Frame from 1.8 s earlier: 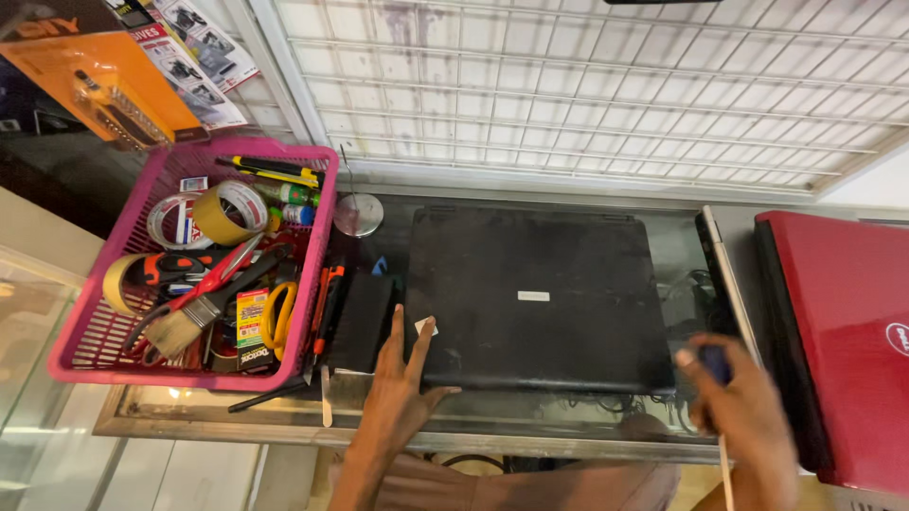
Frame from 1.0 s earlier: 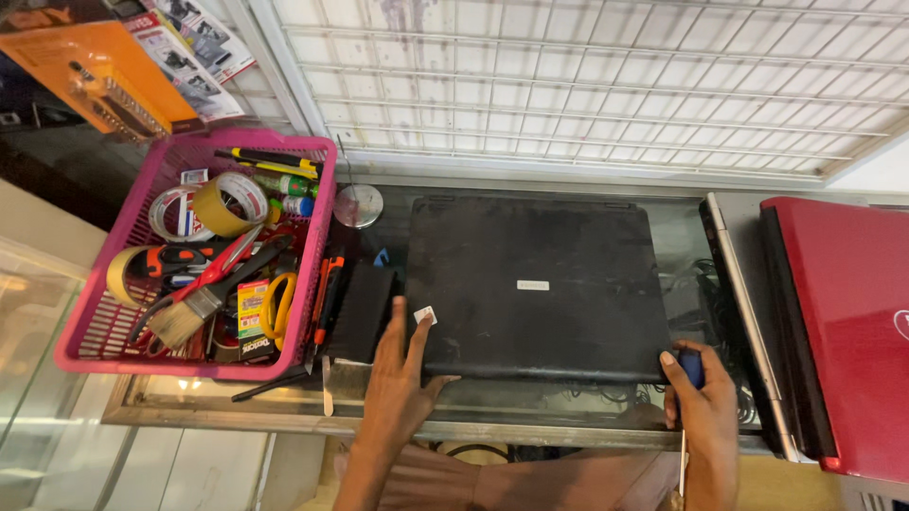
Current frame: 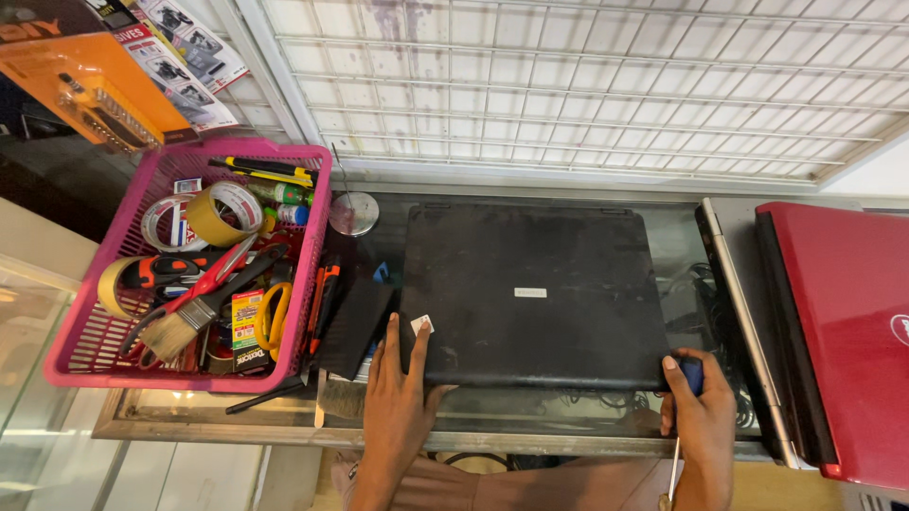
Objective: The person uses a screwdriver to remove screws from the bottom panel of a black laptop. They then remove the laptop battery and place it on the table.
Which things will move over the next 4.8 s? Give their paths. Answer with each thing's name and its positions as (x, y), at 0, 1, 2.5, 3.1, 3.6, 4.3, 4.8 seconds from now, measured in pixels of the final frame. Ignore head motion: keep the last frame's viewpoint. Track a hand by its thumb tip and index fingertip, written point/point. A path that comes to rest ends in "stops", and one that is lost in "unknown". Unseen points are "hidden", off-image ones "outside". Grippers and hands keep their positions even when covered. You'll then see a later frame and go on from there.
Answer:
black laptop: (531, 295) (540, 288) (547, 316) (541, 321) stops
blue-handled screwdriver: (683, 423) (721, 409) (692, 312) (693, 316) (658, 302) (494, 343) (481, 356)
left hand: (451, 383)/(426, 323) (425, 367)/(421, 324) (452, 230)/(422, 247) (455, 234)/(431, 245) (471, 403)/(456, 344) (460, 407)/(435, 349) (435, 406)/(434, 371)
right hand: (668, 359)/(669, 357) (680, 377)/(713, 295) (648, 248)/(654, 268) (636, 249)/(656, 279) (668, 232)/(670, 222) (505, 304)/(517, 295) (425, 375)/(499, 361)

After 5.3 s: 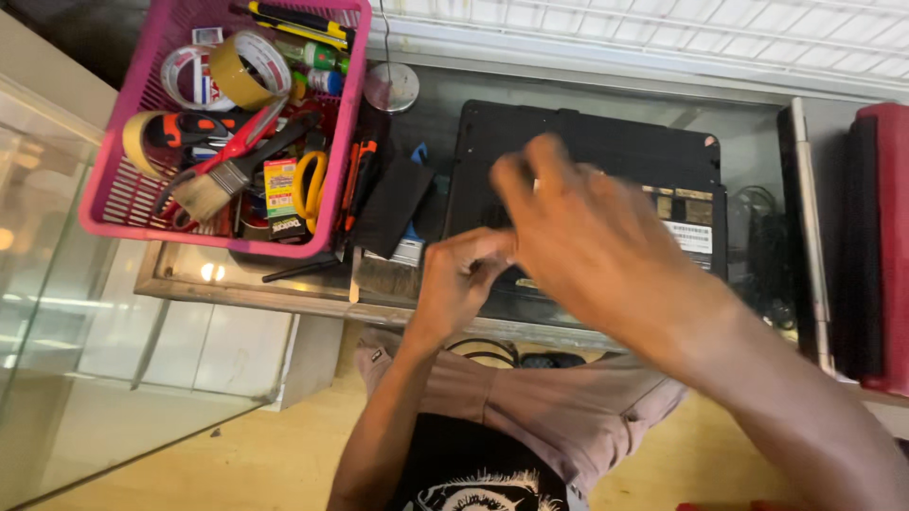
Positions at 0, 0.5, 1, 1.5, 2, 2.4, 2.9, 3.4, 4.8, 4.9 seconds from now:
blue-handled screwdriver: (523, 241) (527, 240) (532, 239) (522, 256) (533, 253) (556, 231) (642, 231) (621, 239) (544, 234) (529, 241)
left hand: (509, 255)/(522, 250) (482, 241)/(494, 249) (517, 263)/(529, 250) (524, 270)/(486, 277) (540, 278)/(500, 281) (526, 260)/(527, 238) (499, 278)/(511, 276) (517, 264)/(510, 259) (474, 302)/(427, 261) (463, 299)/(424, 259)
right hand: (533, 225)/(519, 183) (489, 210)/(521, 211) (532, 251)/(525, 199) (509, 265)/(512, 236) (567, 240)/(533, 260) (545, 231)/(550, 193) (682, 186)/(722, 179) (652, 187)/(686, 191) (567, 203)/(591, 192) (546, 210)/(567, 201)

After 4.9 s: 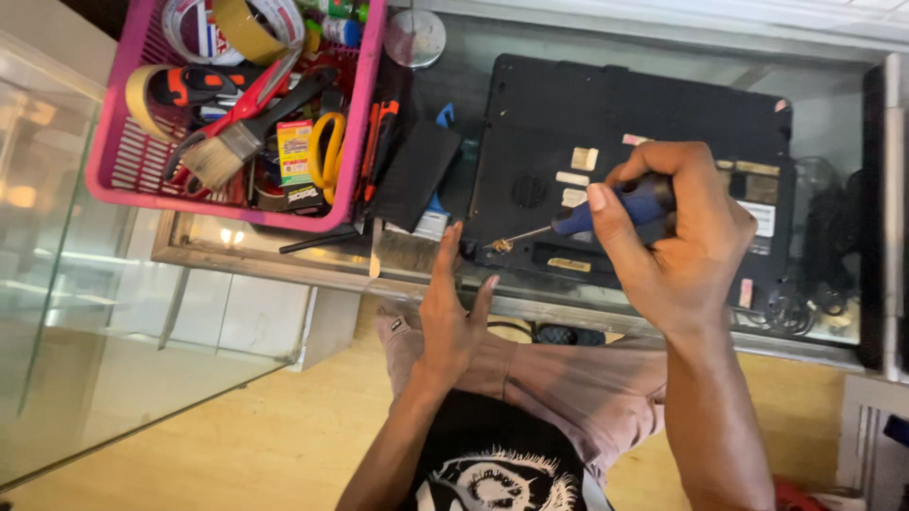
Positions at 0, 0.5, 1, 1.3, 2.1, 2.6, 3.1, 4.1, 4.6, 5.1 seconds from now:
blue-handled screwdriver: (577, 221) (479, 231) hidden hidden (448, 246) (459, 235) (482, 229) (611, 231) (578, 181) (526, 165)
left hand: (492, 277)/(451, 233) (467, 279)/(457, 236) (448, 250)/(446, 272) (460, 248)/(481, 234) (496, 245)/(475, 219) (477, 236)/(461, 243) (494, 240)/(473, 256) (474, 268)/(484, 267) (451, 256)/(461, 242) (462, 261)/(469, 247)
right hand: (600, 186)/(625, 175) (458, 234)/(476, 206) (466, 242)/(413, 271) (504, 235)/(453, 224) (545, 253)/(475, 272) (467, 262)/(444, 188) (476, 241)/(483, 213) (611, 217)/(673, 158) (592, 157)/(657, 116) (523, 152)/(563, 104)

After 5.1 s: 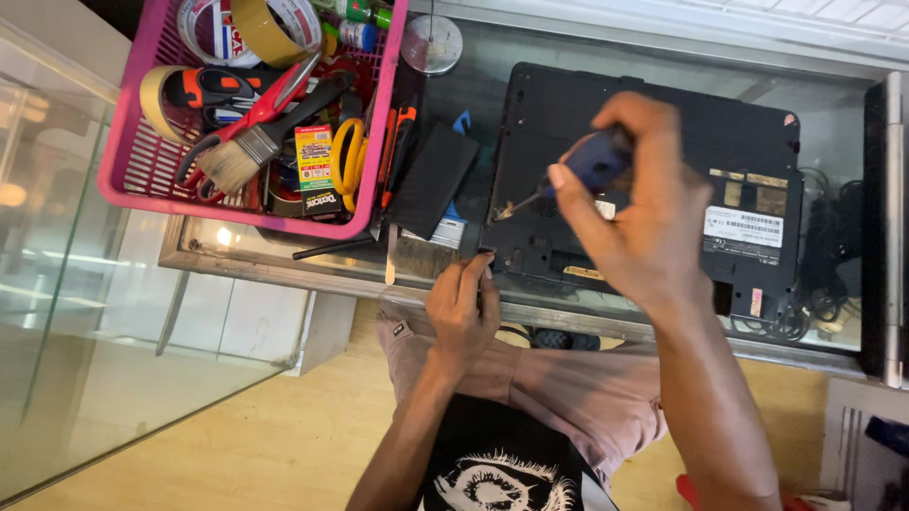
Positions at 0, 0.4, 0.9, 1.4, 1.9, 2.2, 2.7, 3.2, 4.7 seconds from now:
blue-handled screwdriver: (561, 180) (494, 164) (504, 170) (516, 177) (515, 173) (514, 181) (526, 192) (554, 169) (889, 270)
left hand: (481, 270)/(488, 256) (466, 265)/(475, 252) (510, 200)/(517, 183) (534, 203)/(484, 214) (531, 204)/(518, 213) (538, 203)/(476, 226) (512, 210)/(494, 227) (474, 235)/(485, 208) (603, 290)/(624, 272)
right hand: (557, 167)/(603, 122) (460, 195)/(523, 135) (473, 183)/(508, 172) (546, 218)/(502, 109) (524, 219)/(502, 110) (612, 149)/(565, 124) (501, 225)/(493, 134) (554, 163)/(554, 142) outside

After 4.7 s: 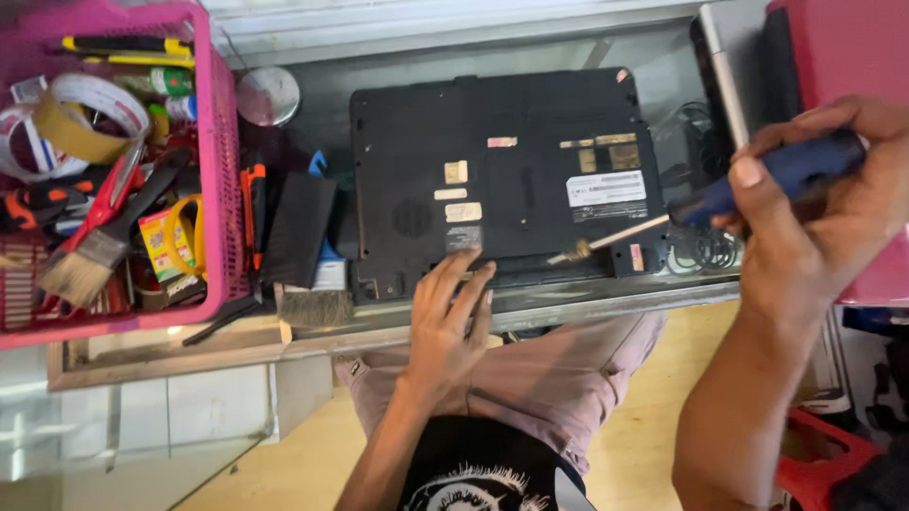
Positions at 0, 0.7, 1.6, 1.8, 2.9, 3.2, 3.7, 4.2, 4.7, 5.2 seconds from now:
blue-handled screwdriver: (693, 210) (475, 228) (782, 251) (743, 241) (702, 225) (700, 216) (691, 221) (713, 196) (778, 230) (784, 229)
left hand: (483, 290)/(493, 269) (334, 311)/(321, 287) (447, 323)/(444, 313) (517, 301)/(526, 286) (686, 244)/(672, 243) (694, 242)/(655, 237) (668, 237)/(650, 233) (699, 244)/(664, 235) (707, 244)/(727, 259) (712, 250)/(713, 264)
right hand: (739, 152)/(819, 130) (486, 260)/(526, 264) (800, 236)/(882, 228) (745, 232)/(796, 209) (824, 258)/(711, 247) (707, 196)/(731, 154) (728, 235)/(699, 251) (713, 209)/(723, 171) (814, 215)/(842, 187) (768, 219)/(834, 190)

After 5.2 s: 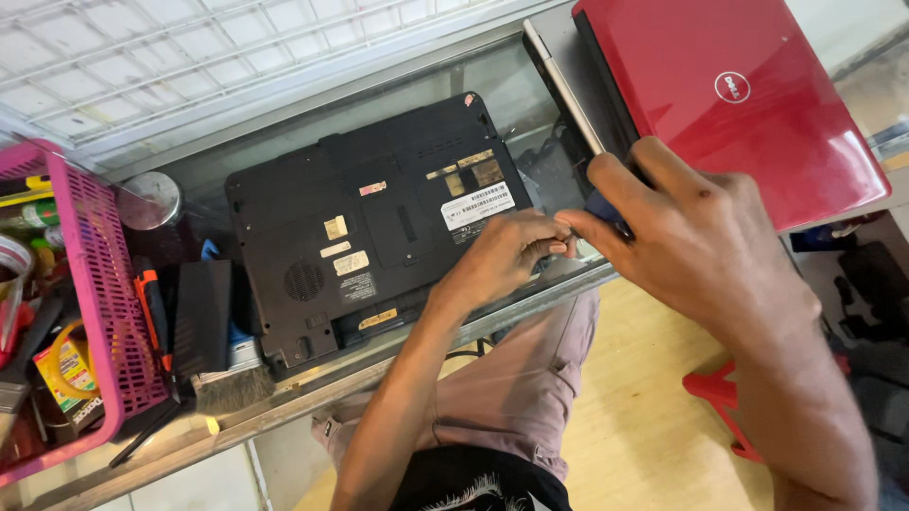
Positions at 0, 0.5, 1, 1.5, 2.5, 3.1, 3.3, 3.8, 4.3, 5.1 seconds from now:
blue-handled screwdriver: (596, 213) (591, 215) (587, 196) (550, 224) (597, 233) (587, 216) (589, 228) (585, 222) (579, 227) (578, 219)
left hand: (562, 242)/(566, 254) (562, 241)/(585, 237) (589, 208)/(573, 224) (576, 234)/(565, 215) (591, 251)/(582, 255) (581, 241)/(559, 250) (582, 242)/(559, 248) (592, 242)/(543, 237) (590, 243)/(588, 232) (548, 243)/(545, 243)
right hand: (563, 213)/(604, 175) (597, 219)/(602, 196) (591, 220)/(583, 163) (558, 239)/(548, 216) (636, 240)/(596, 261) (573, 242)/(594, 184) (644, 228)/(586, 245) (642, 210)/(574, 203) (577, 216)/(599, 155) (575, 256)/(568, 185)

